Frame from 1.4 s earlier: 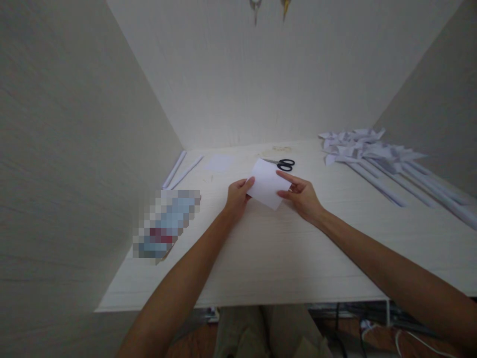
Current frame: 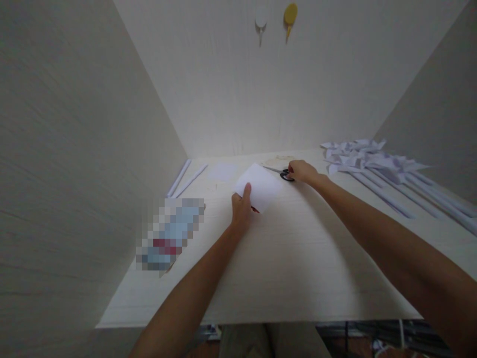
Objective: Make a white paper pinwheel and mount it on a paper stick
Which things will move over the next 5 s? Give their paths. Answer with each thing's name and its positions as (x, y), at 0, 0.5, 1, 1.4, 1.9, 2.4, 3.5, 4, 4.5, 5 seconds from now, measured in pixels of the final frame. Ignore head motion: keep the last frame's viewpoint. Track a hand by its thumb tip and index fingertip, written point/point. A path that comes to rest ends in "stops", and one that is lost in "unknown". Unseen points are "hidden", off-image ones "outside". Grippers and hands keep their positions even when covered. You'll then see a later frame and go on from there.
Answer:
white paper square: (258, 187) (252, 179) (253, 176) (254, 175) (251, 174) (253, 174) stops
black-handled scissors: (281, 172) (289, 170) (291, 190) (290, 200) (289, 204) stops
left hand: (250, 183)/(254, 194) (260, 187)/(259, 189) (261, 186)/(263, 194) (264, 185)/(264, 190) (260, 184)/(262, 187) (262, 184)/(265, 188) stops
right hand: (288, 177)/(289, 174) (289, 182)/(294, 190) (293, 198)/(292, 209) (289, 208)/(300, 221) (290, 215)/(301, 227) (287, 217)/(300, 228) stops

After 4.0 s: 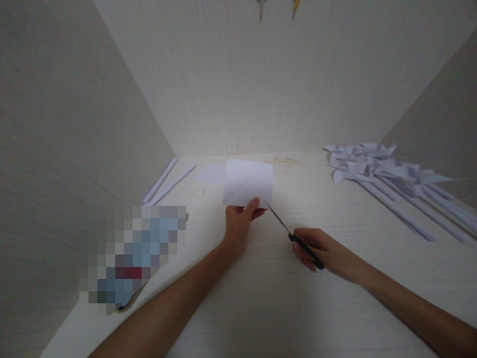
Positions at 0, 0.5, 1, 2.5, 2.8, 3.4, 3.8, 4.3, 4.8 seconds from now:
white paper square: (249, 184) (250, 184) (250, 184) (251, 186) (254, 187) (254, 188) (255, 187) (257, 189) (261, 192)
left hand: (259, 199)/(260, 199) (259, 198)/(260, 200) (260, 199)/(260, 200) (262, 200)/(262, 203) (265, 202)/(265, 203) (265, 203)/(264, 201) (265, 203)/(264, 200) (266, 204)/(265, 202) (271, 207)/(269, 205)

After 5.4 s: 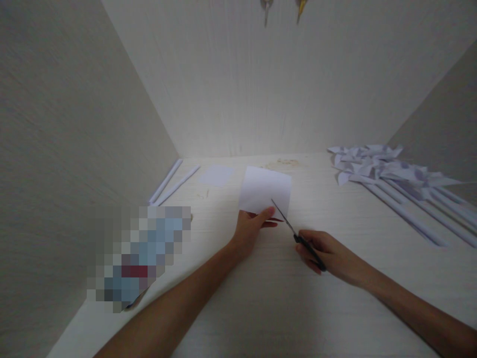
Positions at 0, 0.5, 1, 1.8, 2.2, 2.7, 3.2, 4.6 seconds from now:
white paper square: (265, 193) (267, 194) (267, 194) (258, 208) (258, 208) (258, 208) (259, 210) (253, 187)
left hand: (277, 209)/(274, 207) (278, 210)/(276, 209) (278, 209)/(277, 212) (250, 216)/(250, 212) (252, 217)/(253, 214) (252, 218)/(253, 214) (253, 219)/(254, 215) (260, 202)/(256, 208)
right hand: (290, 247)/(308, 258) (291, 247)/(308, 258) (290, 245)/(307, 258) (294, 257)/(313, 262) (295, 256)/(314, 262) (295, 257)/(314, 263) (294, 257)/(312, 262) (293, 243)/(306, 254)

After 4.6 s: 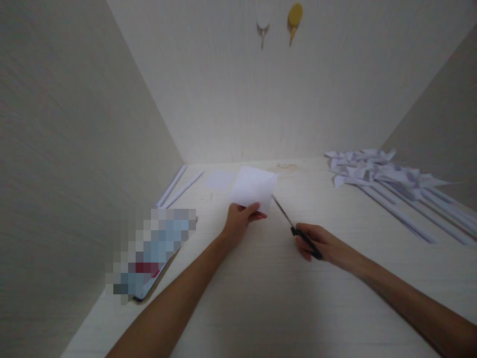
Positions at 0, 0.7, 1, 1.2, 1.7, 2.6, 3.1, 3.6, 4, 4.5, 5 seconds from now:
left hand: (260, 202)/(257, 209) (262, 198)/(265, 201) (264, 200)/(269, 201) (263, 200)/(268, 202) (264, 200)/(268, 203) (266, 202)/(270, 205) (265, 203)/(269, 205) (266, 203)/(268, 205) (269, 205)/(272, 207) stops

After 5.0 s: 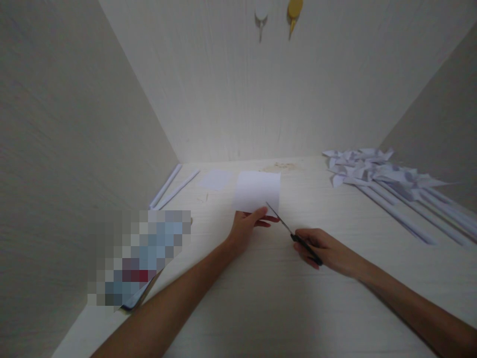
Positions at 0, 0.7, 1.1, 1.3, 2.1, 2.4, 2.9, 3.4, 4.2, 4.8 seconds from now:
white paper square: (258, 192) (259, 194) (260, 196) (262, 195) (263, 197) (262, 197) (262, 198) (264, 200) (257, 193) (252, 188)
left hand: (269, 208)/(272, 210) (261, 204)/(261, 203) (264, 206)/(264, 205) (264, 205)/(263, 204) (265, 207)/(265, 205) stops
right hand: (289, 246)/(305, 256) (289, 246)/(304, 255) (289, 245)/(304, 254) (288, 245)/(304, 254) (288, 246)/(304, 254) (289, 246)/(305, 255) (289, 247)/(305, 255) (289, 246)/(305, 255) (298, 245)/(315, 254) (291, 240)/(303, 250)

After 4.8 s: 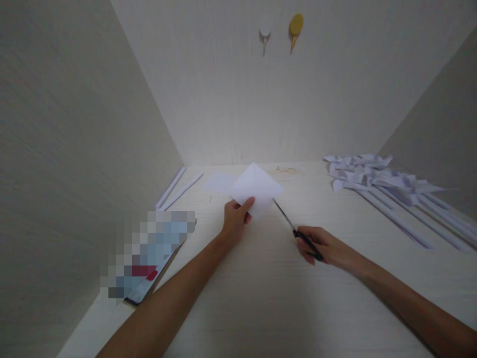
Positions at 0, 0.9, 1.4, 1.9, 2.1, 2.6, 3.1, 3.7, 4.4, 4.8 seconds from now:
white paper square: (256, 190) (249, 189) (251, 189) (250, 190) (250, 190) (252, 190) (251, 189) (252, 190) (258, 193) (263, 197)
left hand: (254, 197)/(250, 208) (261, 201)/(260, 205) (261, 201)/(262, 202) (261, 201)/(262, 203) (261, 201)/(262, 202) (262, 202)/(264, 203) (262, 203)/(263, 205) (263, 204)/(264, 206) (268, 206)/(269, 213) (272, 210)/(274, 216)
right hand: (293, 240)/(304, 251) (293, 242)/(304, 251) (291, 244)/(306, 256) (291, 248)/(306, 256) stops

